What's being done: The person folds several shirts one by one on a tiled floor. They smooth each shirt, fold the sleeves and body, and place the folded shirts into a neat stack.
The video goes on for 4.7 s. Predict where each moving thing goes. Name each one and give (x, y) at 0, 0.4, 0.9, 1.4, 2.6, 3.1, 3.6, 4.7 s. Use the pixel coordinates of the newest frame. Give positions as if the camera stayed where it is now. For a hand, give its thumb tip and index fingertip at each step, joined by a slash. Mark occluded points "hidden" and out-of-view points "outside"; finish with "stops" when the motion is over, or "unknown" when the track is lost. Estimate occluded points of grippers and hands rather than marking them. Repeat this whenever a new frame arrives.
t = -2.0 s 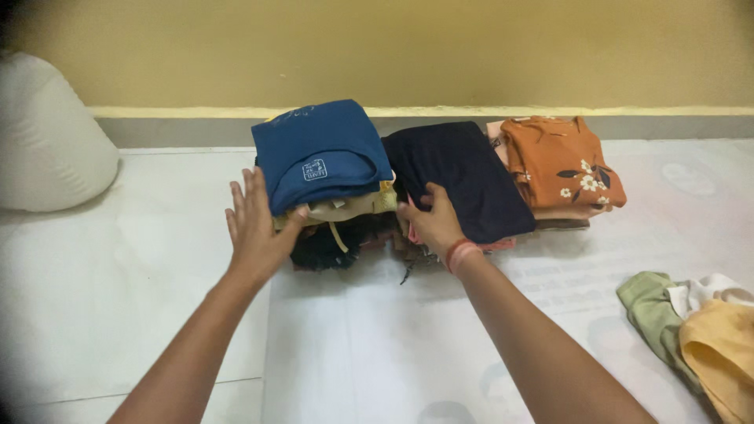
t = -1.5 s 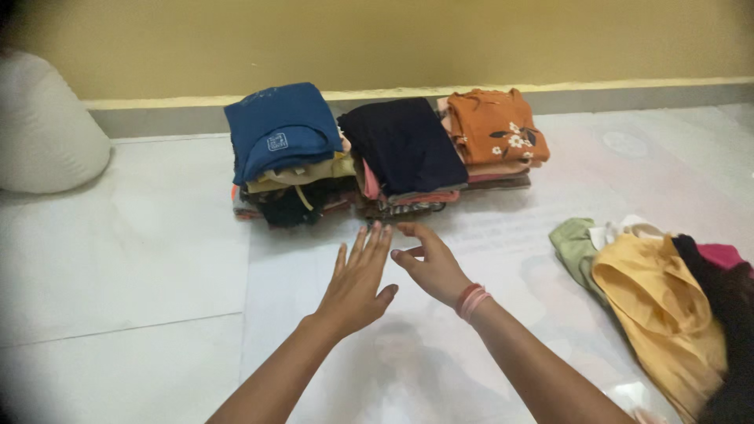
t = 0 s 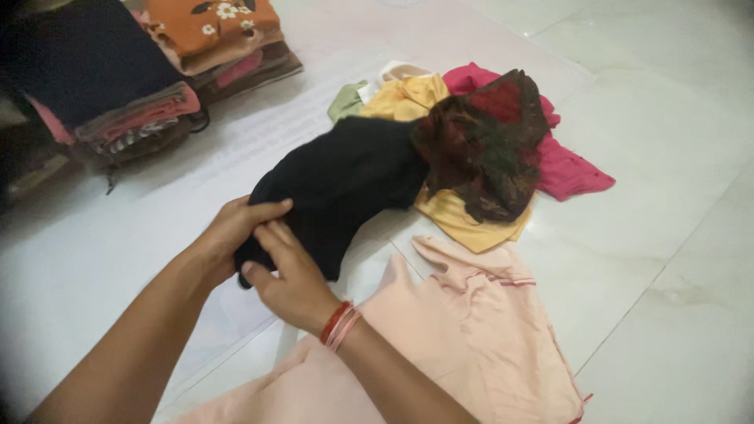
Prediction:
black blouse: (333, 188) (169, 301) (130, 320) (109, 325) (117, 325) (30, 366) (6, 368) (62, 362)
left hand: (282, 199)/(289, 209) (86, 313)/(53, 289) (161, 384)/(128, 338) (98, 365)/(43, 367) (53, 372)/(28, 334) (35, 355)/outside (44, 369)/(17, 372) (138, 380)/(78, 339)
right hand: (246, 265)/(250, 217) (223, 306)/(213, 289) (285, 270)/(318, 259) (156, 356)/(164, 288) (328, 210)/(304, 203) (213, 214)/(213, 208) outside/(24, 370) (203, 327)/(196, 286)

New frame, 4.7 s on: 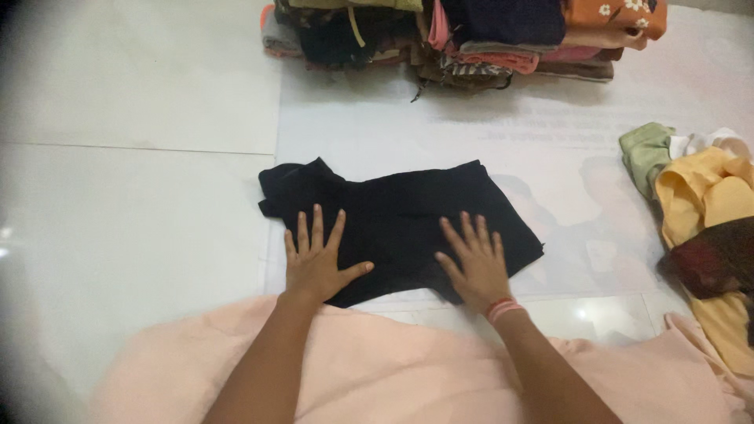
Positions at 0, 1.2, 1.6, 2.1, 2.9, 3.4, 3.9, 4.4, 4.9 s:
black blouse: (403, 233) (411, 238) (417, 228) (417, 230) (407, 233) (411, 230) (414, 228) (411, 228) (409, 234)
left hand: (374, 270)/(343, 210) (358, 242)/(334, 182) (359, 242)/(322, 184) (348, 231)/(357, 226) (340, 231)/(338, 197) (334, 216)/(332, 198) (331, 218)/(320, 201) (333, 198)/(321, 184) (321, 211)/(313, 178)
right hand: (437, 258)/(444, 221) (345, 156)/(337, 120) (373, 177)/(361, 146) (381, 175)/(380, 179) (395, 144)/(401, 139) (375, 251)/(367, 199) (379, 145)/(379, 137) (374, 157)/(390, 135) (379, 147)/(366, 143)

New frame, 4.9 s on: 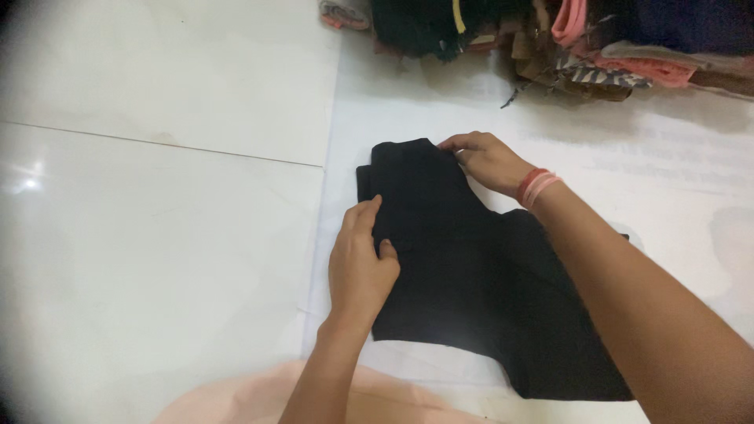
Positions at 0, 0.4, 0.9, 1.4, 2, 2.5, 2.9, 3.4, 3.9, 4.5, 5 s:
black blouse: (489, 283) (484, 282) (489, 282) (484, 276) (492, 291) (526, 291) (576, 318) (615, 327) (600, 303) (563, 328) (602, 367)
left hand: (381, 242)/(375, 197) (380, 244)/(370, 192) (378, 248)/(368, 196) (412, 261)/(420, 234) (363, 255)/(344, 215) (388, 275)/(358, 261) (429, 244)/(412, 234) (569, 305)/(539, 255) (559, 301)/(560, 243) (508, 302)/(445, 264) (525, 314)/(493, 281)
right hand: (458, 157)/(438, 148) (466, 142)/(460, 147) (451, 153)/(451, 156) (415, 183)/(428, 149) (509, 285)/(488, 273) (442, 319)/(450, 256) (448, 310)/(474, 242) (580, 308)/(596, 269) (582, 297)/(601, 254) (565, 309)/(616, 287) (597, 364)/(590, 312)

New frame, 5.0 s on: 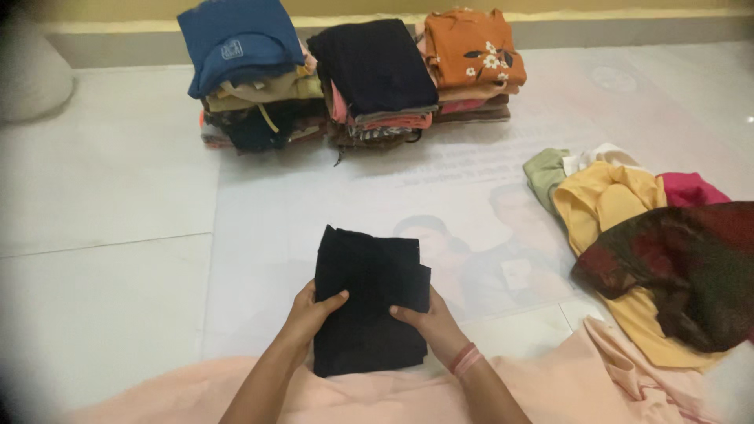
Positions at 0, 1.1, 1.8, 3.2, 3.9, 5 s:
black blouse: (371, 303) (211, 19) (192, 12) stops
dark red and green floral blouse: (674, 269) (674, 269) (674, 269) (633, 236) (320, 234) (327, 210)
left hand: (348, 293)/(340, 283) (253, 77)/(236, 45) (277, 81)/(266, 48) (496, 255)/(484, 218) (330, 167)/(340, 181) (210, 121)/(224, 117)
right hand: (392, 310)/(396, 282) (257, 66)/(250, 39) (288, 80)/(282, 39) (611, 270)/(622, 255) (372, 192)/(389, 178) (447, 136)/(463, 54)

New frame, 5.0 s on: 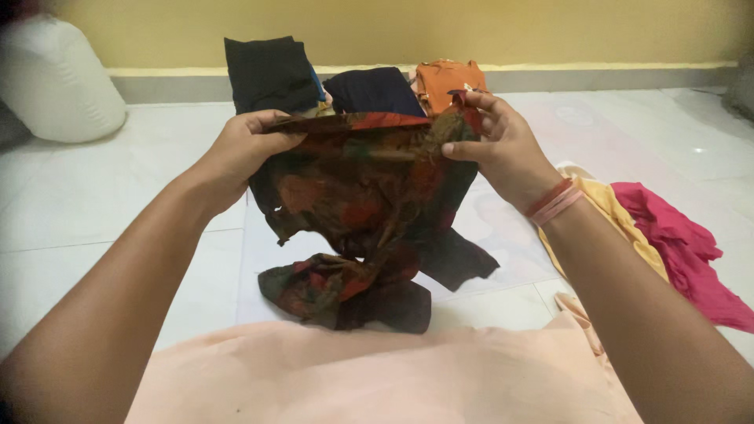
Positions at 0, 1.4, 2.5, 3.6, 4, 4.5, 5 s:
dark red and green floral blouse: (365, 200) (380, 135) (357, 258) (354, 257) (355, 261) (338, 254) (350, 259)
left hand: (295, 136)/(303, 134) (240, 83)/(254, 60) (283, 287)/(262, 280) (257, 255)/(243, 253) (269, 245)/(258, 253) (248, 255)/(192, 255) (316, 336)/(312, 270)
right hand: (450, 145)/(458, 97) (543, 92)/(554, 86) (369, 280)/(366, 269) (330, 288)/(337, 263) (377, 293)/(380, 277) (339, 286)/(340, 250) (382, 294)/(378, 286)

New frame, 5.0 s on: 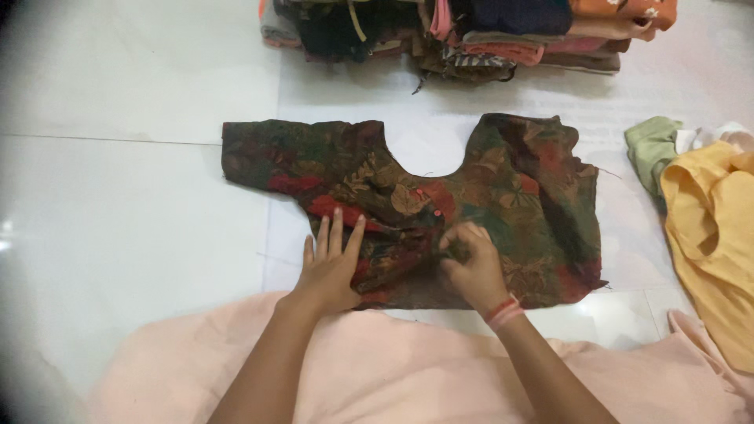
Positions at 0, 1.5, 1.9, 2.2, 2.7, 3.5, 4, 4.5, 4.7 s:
dark red and green floral blouse: (430, 227) (424, 238) (434, 232) (445, 238) (448, 237) (421, 237) (430, 246) (411, 243) (412, 242)
left hand: (357, 302)/(360, 215) (361, 271)/(355, 207) (349, 290)/(350, 274) (352, 297)/(340, 293) (410, 276)/(400, 267) (436, 200)/(427, 204) (441, 207)/(420, 199) (454, 188)/(469, 166) (452, 193)/(454, 175)
right hand: (448, 263)/(446, 252) (436, 206)/(442, 183) (447, 284)/(441, 271) (457, 290)/(452, 281) (537, 246)/(538, 237) (486, 296)/(463, 283) (546, 224)/(549, 227) (482, 257)/(500, 243) (500, 248)/(512, 228)

